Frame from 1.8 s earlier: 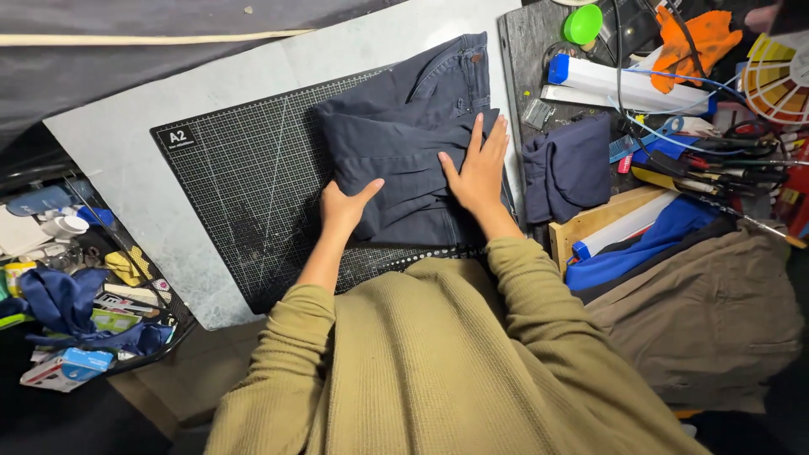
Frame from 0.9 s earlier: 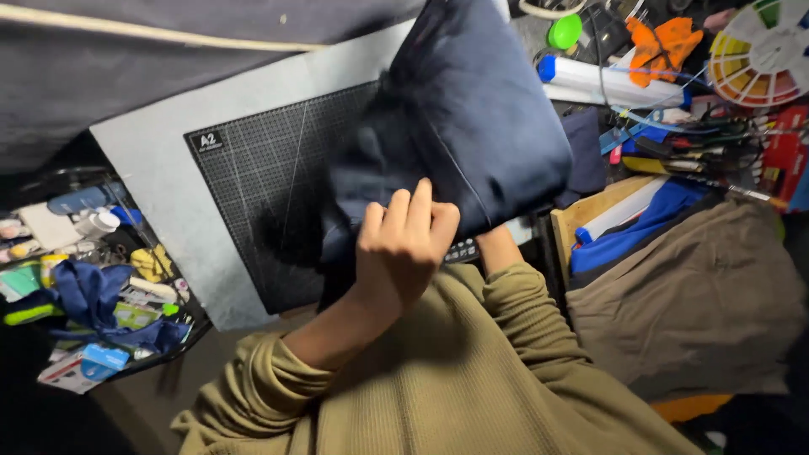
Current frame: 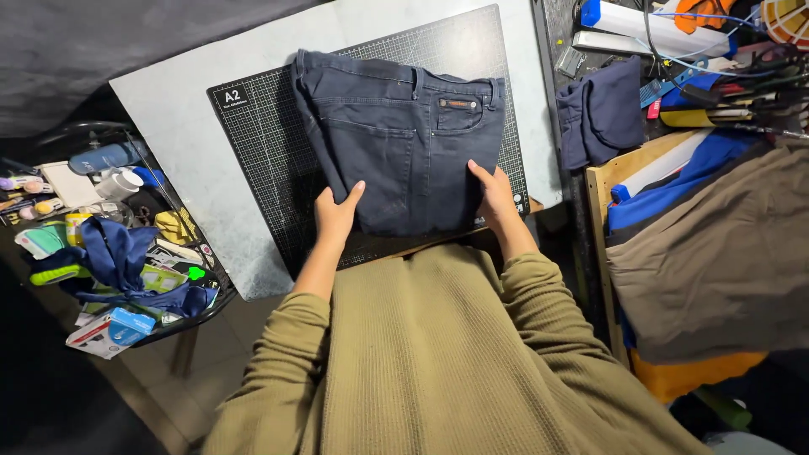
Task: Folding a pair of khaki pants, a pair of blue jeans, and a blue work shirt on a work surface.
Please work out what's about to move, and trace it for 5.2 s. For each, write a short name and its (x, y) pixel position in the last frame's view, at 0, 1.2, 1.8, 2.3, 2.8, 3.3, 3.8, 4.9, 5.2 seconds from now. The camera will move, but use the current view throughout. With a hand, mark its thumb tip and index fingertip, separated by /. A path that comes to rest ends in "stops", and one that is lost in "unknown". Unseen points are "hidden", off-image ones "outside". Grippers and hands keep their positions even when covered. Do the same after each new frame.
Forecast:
dark navy jeans: (402, 143) (393, 154) (394, 175) (452, 212) (650, 278) (670, 252) (709, 266) (679, 242) (690, 244)
left hand: (361, 185)/(340, 184) (362, 179)/(330, 172) (362, 199)/(373, 198) (398, 228)/(394, 236) (623, 256)/(617, 270) (685, 235)/(677, 224) (788, 316)/outside (751, 282)/(795, 251) (761, 300)/outside
right hand: (474, 163)/(468, 158) (455, 157)/(471, 134) (453, 180)/(446, 171) (523, 275)/(506, 254) (724, 379)/(698, 350) (756, 331)/(732, 317) (755, 316)/outside (729, 298)/(771, 295) (711, 335)/(750, 344)

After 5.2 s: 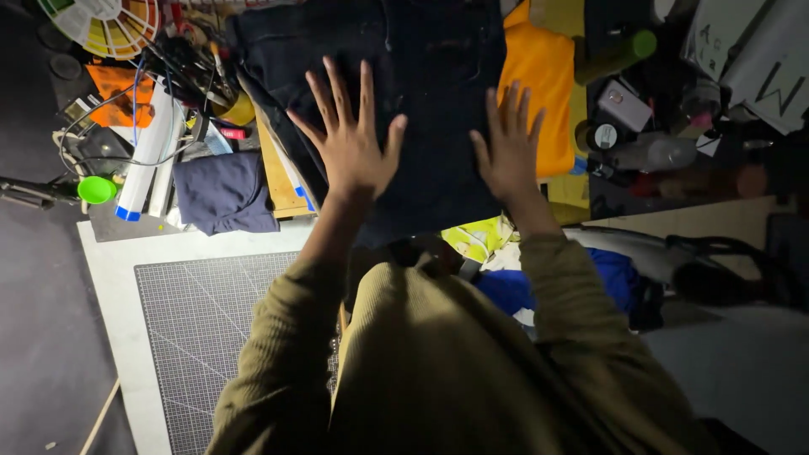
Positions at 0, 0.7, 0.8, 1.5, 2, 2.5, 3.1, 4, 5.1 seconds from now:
dark navy jeans: (386, 107) (369, 130) stops
blue work shirt: (600, 281) (600, 281) (600, 281) (600, 281) (600, 281) (600, 281) (600, 281) (585, 294) (555, 276)
small black glove: hidden hidden hidden (648, 310) (648, 310) (648, 310) (629, 300) (587, 275) (451, 278)
left hand: (405, 120)/(364, 67) (422, 196)/(407, 147) (417, 222)/(402, 174) (457, 368)/(462, 346) (556, 373)/(560, 358) (614, 338)/(616, 317) (576, 320)/(576, 290) (622, 377)/(618, 353) (473, 315)/(455, 294)
right hand: (472, 133)/(493, 90) (428, 193)/(434, 156) (435, 228)/(445, 192) (511, 371)/(526, 348) (552, 398)/(562, 379) (606, 379)/(608, 361) (617, 323)/(617, 326) (620, 343)/(635, 317) (572, 321)/(575, 314)

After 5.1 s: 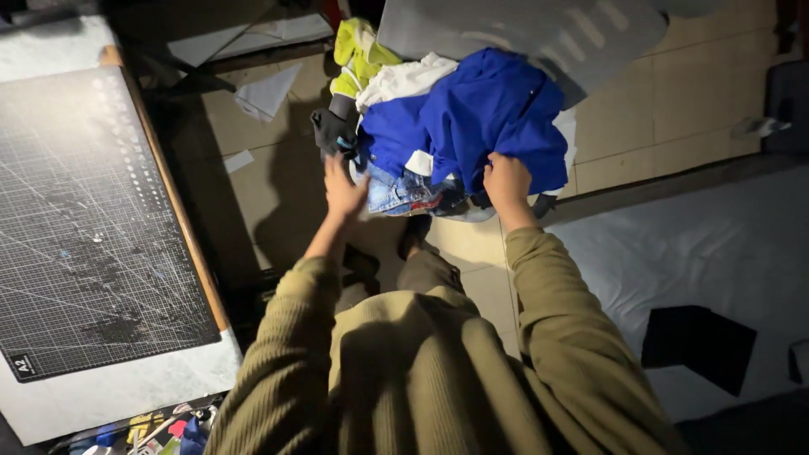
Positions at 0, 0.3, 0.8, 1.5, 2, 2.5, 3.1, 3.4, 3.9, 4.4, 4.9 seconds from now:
blue work shirt: (470, 120) (470, 118) (491, 168) hidden outside outside (24, 296) (70, 275) (17, 303) outside outside
small black glove: (334, 130) (331, 127) (330, 152) hidden hidden hidden hidden hidden hidden hidden hidden
left hand: (371, 176)/(344, 152) (368, 157)/(342, 132) (473, 173)/(480, 131) outside/(102, 343) outside outside (136, 289)/(136, 292) (223, 259)/(194, 275) (148, 277)/(128, 276) (3, 406)/(8, 403) (8, 407)/(52, 402)
right hand: (486, 164)/(491, 156) (496, 162)/(501, 160) (599, 162)/(616, 161) unknown

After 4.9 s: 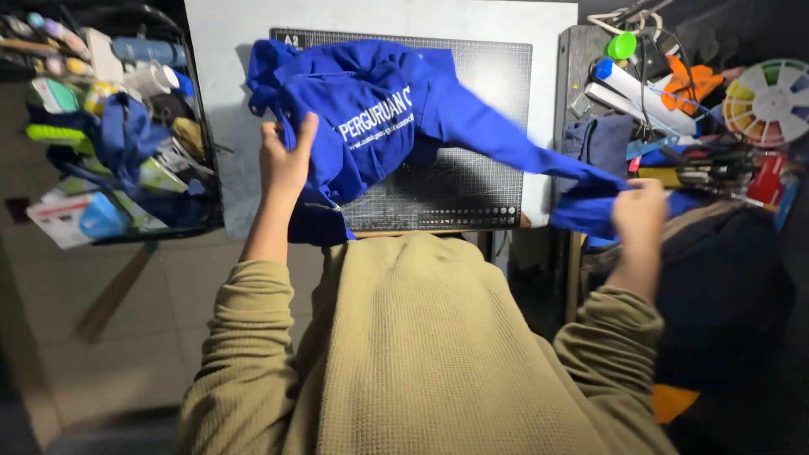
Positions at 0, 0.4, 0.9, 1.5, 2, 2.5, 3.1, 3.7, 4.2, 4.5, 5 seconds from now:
blue work shirt: (373, 116) (367, 120) (379, 134) (386, 141) (413, 149) (447, 128) (430, 183) (418, 165) (418, 171) (423, 159) (403, 158)
left hand: (299, 117)/(285, 127) (324, 170)/(295, 158) (406, 244)/(423, 234) (379, 183)/(387, 170) (344, 207)/(343, 164) (272, 124)/(279, 105) (203, 251)/(178, 250) (390, 217)/(373, 211) (240, 191)/(248, 177) (223, 156)/(230, 137) (179, 143)/(189, 122)
right hand: (628, 192)/(633, 182) (460, 139)/(474, 112) (462, 170)/(478, 158) (446, 230)/(451, 222) (549, 204)/(547, 198) (606, 82)/(613, 73) (707, 89)/(665, 63) (428, 179)/(463, 164) (557, 133)/(560, 138) (571, 115)/(584, 113) (600, 135)/(621, 120)

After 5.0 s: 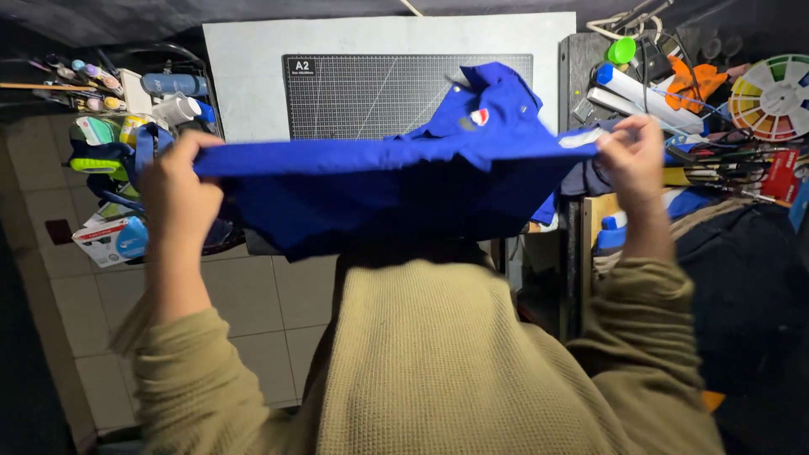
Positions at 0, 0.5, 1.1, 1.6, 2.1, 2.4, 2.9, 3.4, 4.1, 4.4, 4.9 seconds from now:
blue work shirt: (411, 171) (401, 111) (414, 181) (412, 180) (412, 121) (408, 123) (410, 124) (396, 126) (394, 119) (393, 117) (394, 131)
left hand: (208, 167)/(216, 148) (119, 56)/(127, 31) (215, 240)/(240, 216) (227, 206)/(242, 188) (242, 85)/(252, 58) (286, 119)/(259, 87) (261, 72)/(255, 74) (262, 69)/(241, 62) (260, 47)/(251, 48) (286, 87)/(243, 78) (340, 196)/(329, 168)
right hand: (601, 139)/(621, 125) (768, 29)/(756, 35) (643, 191)/(642, 167) (621, 183)/(620, 164) (578, 71)/(588, 59) (516, 115)/(544, 100) (537, 98)/(531, 106) (519, 111)/(531, 119) (521, 91)/(528, 112) (532, 119)/(546, 121) (495, 201)/(493, 189)

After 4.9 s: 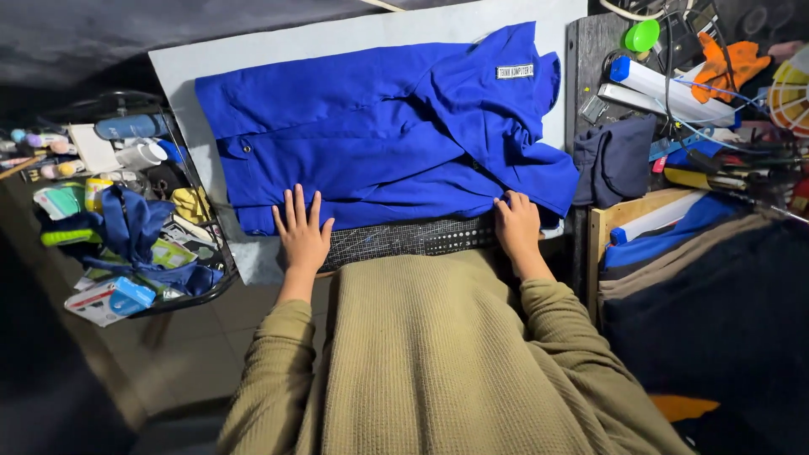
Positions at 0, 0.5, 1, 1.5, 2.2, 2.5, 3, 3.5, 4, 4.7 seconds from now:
left hand: (332, 219)/(317, 192) (329, 236)/(312, 211) (370, 220)/(355, 194) (563, 216)/(579, 163) (361, 149)/(363, 148) (301, 142)/(301, 142) (337, 111)/(316, 109) (322, 111)/(294, 98) (300, 89)/(297, 88) (268, 91)/(273, 95)
right hand: (498, 211)/(496, 199) (537, 218)/(560, 207) (570, 204)/(580, 196) (589, 198)/(604, 184) (401, 196)/(389, 183) (459, 106)/(462, 85) (460, 65)/(465, 10) (467, 55)/(471, 12) (462, 59)/(464, 27) (456, 62)/(450, 42)

